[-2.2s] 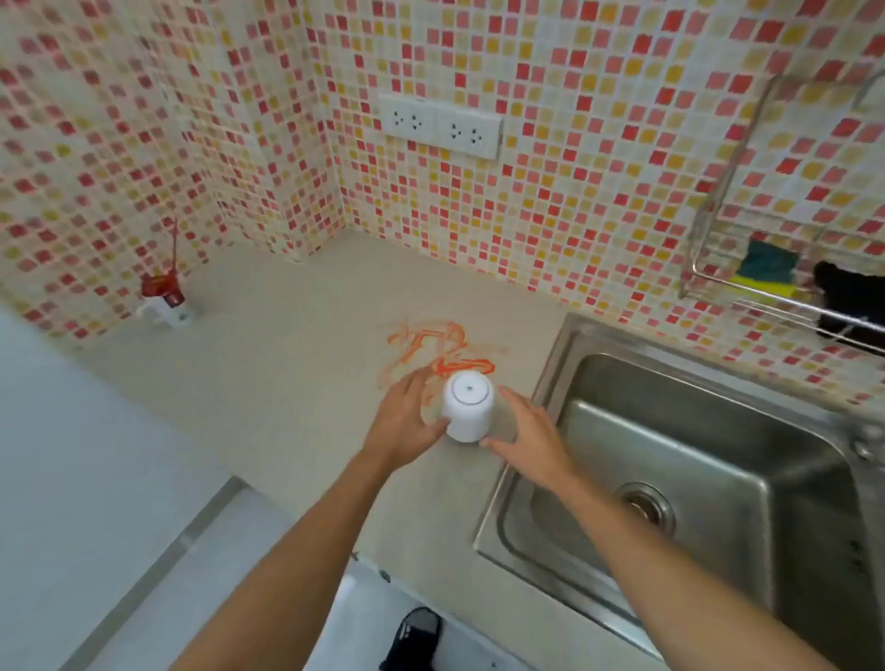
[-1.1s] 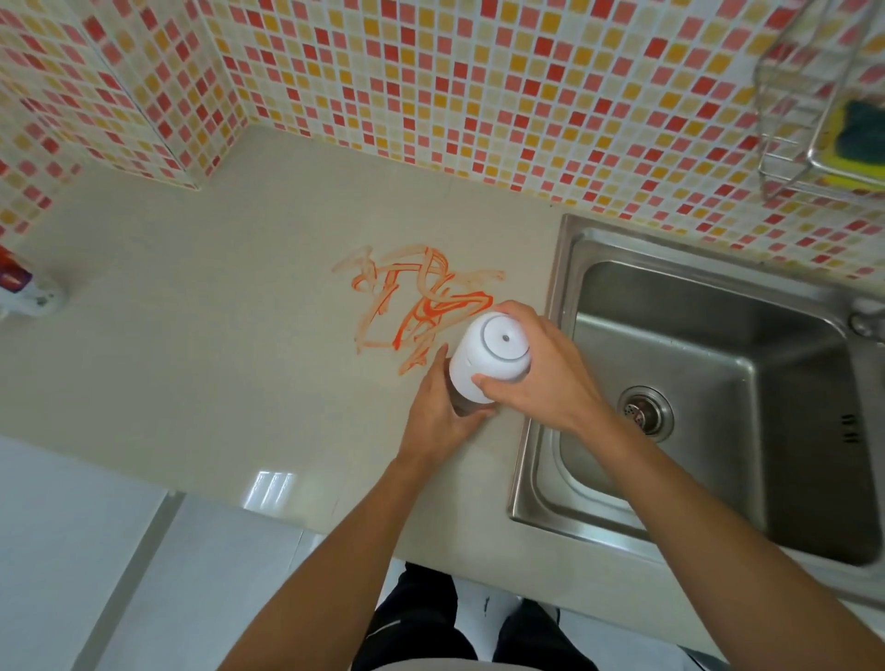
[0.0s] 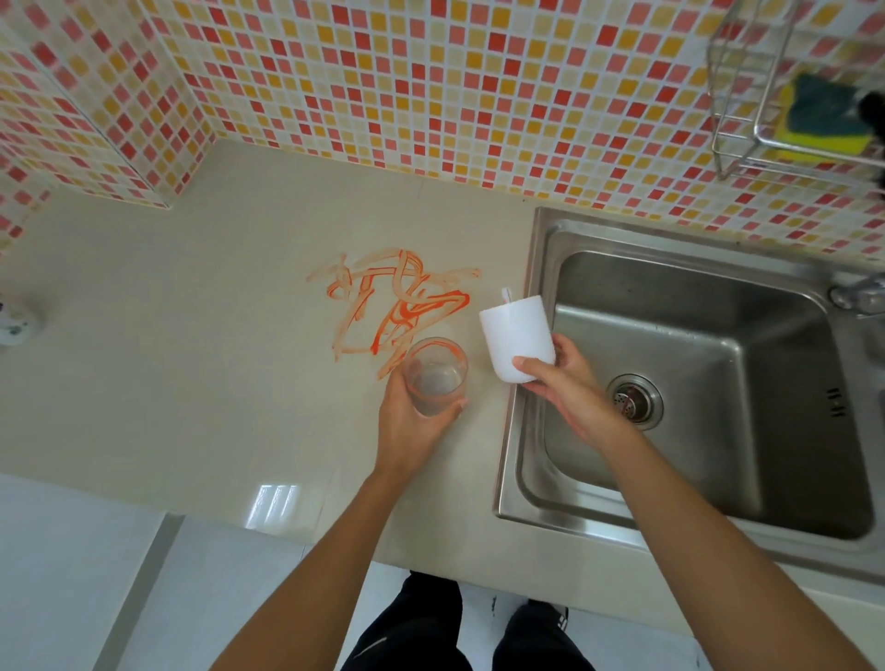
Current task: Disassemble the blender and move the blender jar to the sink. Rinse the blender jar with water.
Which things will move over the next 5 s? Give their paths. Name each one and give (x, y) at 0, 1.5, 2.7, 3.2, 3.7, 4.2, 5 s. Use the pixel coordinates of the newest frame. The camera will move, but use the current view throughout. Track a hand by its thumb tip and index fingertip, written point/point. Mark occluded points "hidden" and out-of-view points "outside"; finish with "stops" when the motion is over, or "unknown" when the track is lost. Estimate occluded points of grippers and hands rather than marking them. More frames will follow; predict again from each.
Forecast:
white cylindrical blender housing: (517, 339) (479, 342) stops
clear plastic blender jar: (436, 376) (621, 454) (663, 401) (823, 326) (863, 294) (874, 303) (872, 316)
small white blade assembly: (506, 295) (486, 335) stops
left hand: (468, 398)/(417, 355) (636, 491)/(599, 425) (622, 435)/(656, 386) (824, 344)/(804, 295) (883, 338)/(841, 266) outside/(855, 275) outside/(863, 304)
right hand: (514, 363)/(531, 337) (726, 516)/(737, 493) (735, 525)/(742, 502) outside outside outside/(872, 304) outside

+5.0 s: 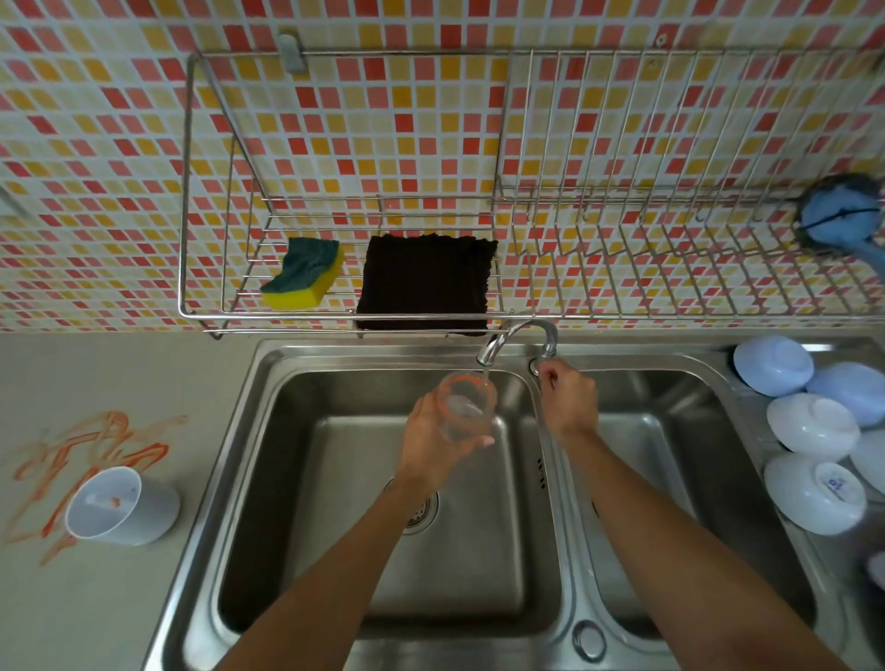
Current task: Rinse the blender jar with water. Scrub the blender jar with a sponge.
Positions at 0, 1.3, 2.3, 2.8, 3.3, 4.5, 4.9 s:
clear plastic blender jar: (466, 407) (434, 427) (430, 463) (402, 456) (285, 457) (301, 403) (333, 394)
yellow and green sponge: (303, 273) (303, 273) (303, 273) (303, 273) (303, 273) (356, 441) (355, 403)
left hand: (492, 443)/(462, 396) (453, 455)/(416, 411) (425, 490)/(413, 428) (411, 481)/(390, 425) (317, 483)/(270, 430) (306, 441)/(287, 374) (326, 426)/(322, 364)
right hand: (547, 375)/(539, 374) (529, 472)/(549, 445) (526, 478)/(549, 446) (527, 471)/(547, 441) (349, 401)/(347, 378) (365, 409)/(334, 417) (356, 410)/(347, 381)

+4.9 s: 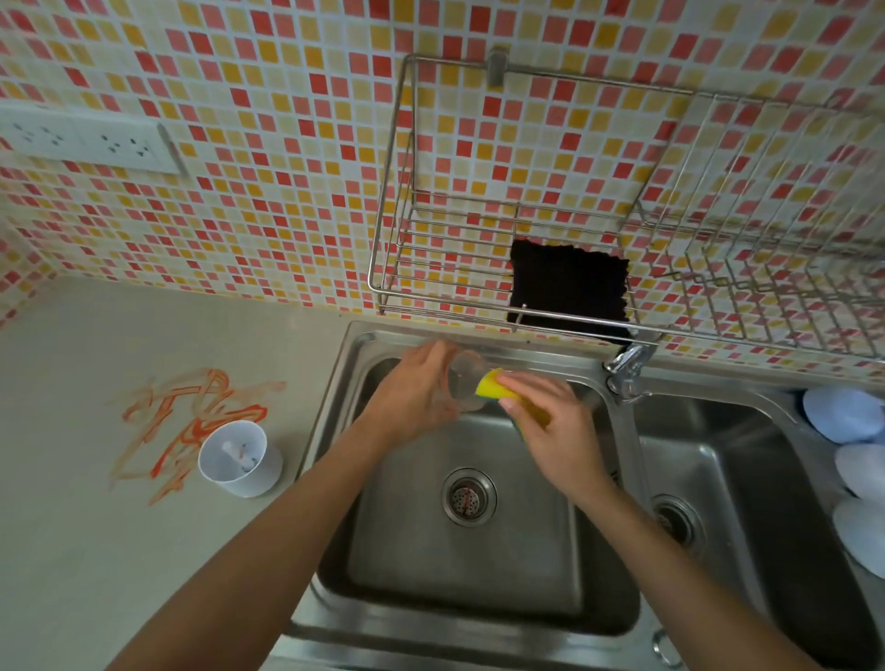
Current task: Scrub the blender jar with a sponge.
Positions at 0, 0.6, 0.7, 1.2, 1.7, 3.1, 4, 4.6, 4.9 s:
clear plastic blender jar: (465, 380) (480, 390) (479, 390) (479, 383) (468, 378) (480, 393) (473, 378) (476, 395) (476, 407)
yellow and green sponge: (503, 390) (493, 400) (491, 403) (489, 401) (478, 392) (489, 410) (490, 387) (496, 389) (490, 419)
left hand: (455, 409)/(457, 350) (470, 418)/(485, 359) (470, 418)/(485, 358) (465, 422)/(485, 348) (480, 407)/(458, 342) (469, 431)/(488, 364) (497, 419)/(456, 341) (480, 436)/(489, 362) (476, 445)/(493, 374)
right hand: (505, 397)/(499, 369) (507, 420)/(489, 403) (504, 425)/(485, 409) (494, 411)/(488, 407) (487, 407)/(474, 398) (507, 442)/(484, 422) (495, 402)/(490, 397) (521, 413)/(498, 399) (507, 447)/(482, 430)

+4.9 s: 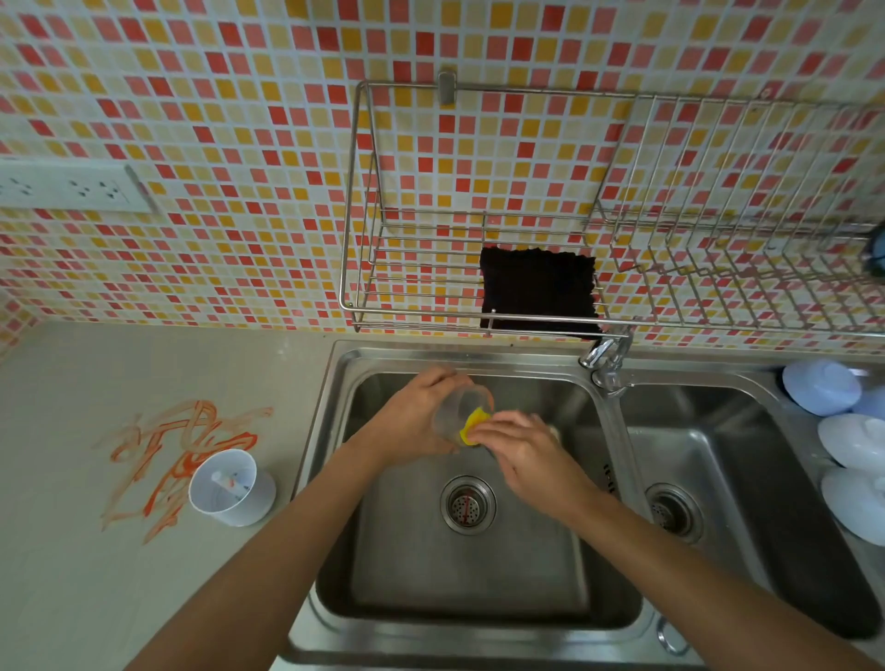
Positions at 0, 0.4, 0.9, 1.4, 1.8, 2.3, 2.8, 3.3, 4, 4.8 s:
clear plastic blender jar: (459, 414) (454, 418) (454, 398) (456, 400) (462, 399) (458, 401) (455, 385) (458, 397) (454, 419) (451, 385)
yellow and green sponge: (474, 425) (477, 419) (473, 404) (473, 394) (474, 410) (477, 410) (468, 395) (472, 396) (474, 424) (465, 391)
left hand: (462, 451)/(473, 380) (458, 458)/(474, 386) (476, 433)/(445, 368) (464, 438)/(470, 369) (463, 434)/(472, 365) (463, 437)/(472, 363) (472, 416)/(446, 353) (471, 429)/(466, 364) (469, 459)/(470, 386) (468, 416)/(453, 350)
right hand: (492, 451)/(467, 436) (496, 443)/(476, 430) (476, 426)/(474, 420) (497, 418)/(475, 403) (494, 430)/(470, 419) (491, 429)/(476, 420) (484, 415)/(465, 409) (496, 418)/(469, 415) (503, 455)/(471, 444) (481, 415)/(465, 411)

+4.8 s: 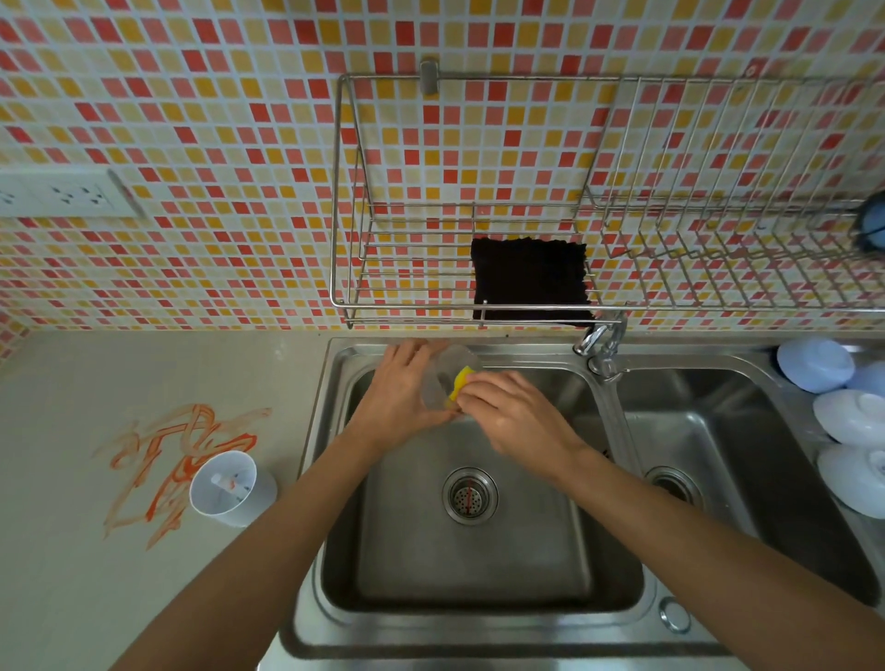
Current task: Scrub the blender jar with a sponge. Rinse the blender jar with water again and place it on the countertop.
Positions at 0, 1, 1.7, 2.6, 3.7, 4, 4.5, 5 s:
clear plastic blender jar: (447, 378) (410, 402) (434, 395) (561, 383) (561, 394) (583, 385) (568, 382) (526, 383)
yellow and green sponge: (460, 383) (466, 258) (431, 277) stops
left hand: (465, 408)/(447, 343) (431, 437)/(406, 361) (453, 431)/(428, 363) (579, 417)/(548, 358) (576, 427)/(545, 372) (602, 418)/(571, 365) (586, 416)/(560, 356) (551, 410)/(509, 364)
right hand: (477, 406)/(462, 403) (476, 237)/(463, 221) (476, 265)/(475, 274) (607, 376)/(594, 382) (610, 373)/(595, 373) (605, 377)/(594, 376) (616, 373)/(605, 371) (606, 387)/(623, 366)

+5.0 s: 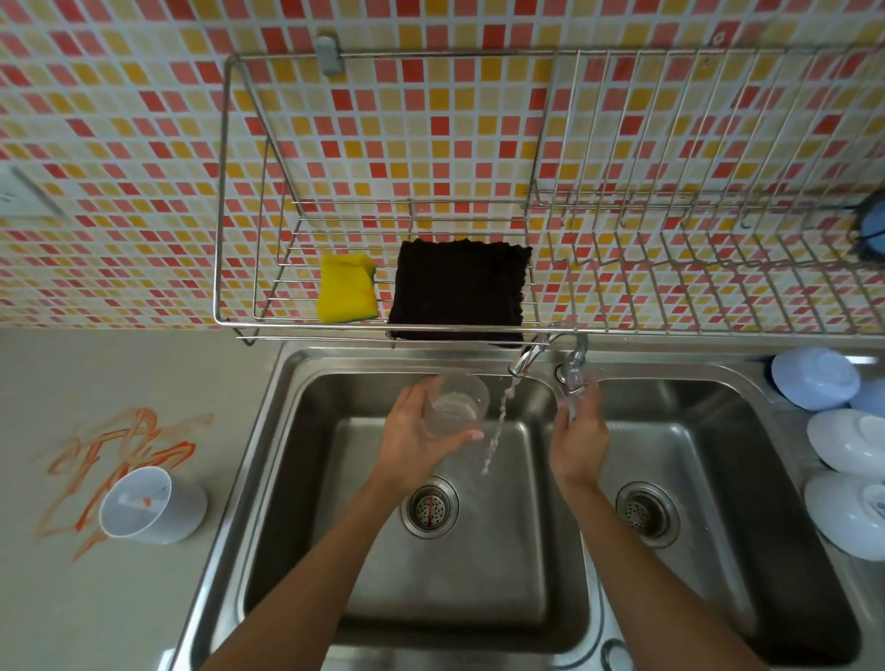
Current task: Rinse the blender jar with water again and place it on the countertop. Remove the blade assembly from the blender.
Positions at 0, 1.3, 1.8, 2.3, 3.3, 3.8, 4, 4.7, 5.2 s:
white cylindrical blender housing: (152, 506) (152, 506) (152, 506) (152, 506) (152, 506) (116, 516) (121, 515) (84, 524) (72, 551)
clear plastic blender jar: (454, 405) (368, 460) (372, 463) (361, 466) (54, 611) (67, 614) stops
small white blade assembly: (137, 501) (137, 501) (137, 501) (137, 501) (137, 501) (118, 513) (125, 509) (127, 496) (154, 460)
left hand: (483, 435)/(446, 379) (351, 512)/(379, 455) (357, 512)/(393, 462) (381, 492)/(348, 440) (83, 629)/(23, 599) outside/(3, 536) (69, 505)/(103, 480) (105, 507)/(116, 482) (130, 452)/(141, 446)
right hand: (562, 404)/(584, 381) (509, 494)/(534, 484) (532, 497)/(565, 479) (503, 508)/(533, 465) (136, 554)/(187, 469) (102, 555)/(130, 482) (99, 550)/(134, 478) (101, 547)/(126, 482) (233, 444)/(234, 422)

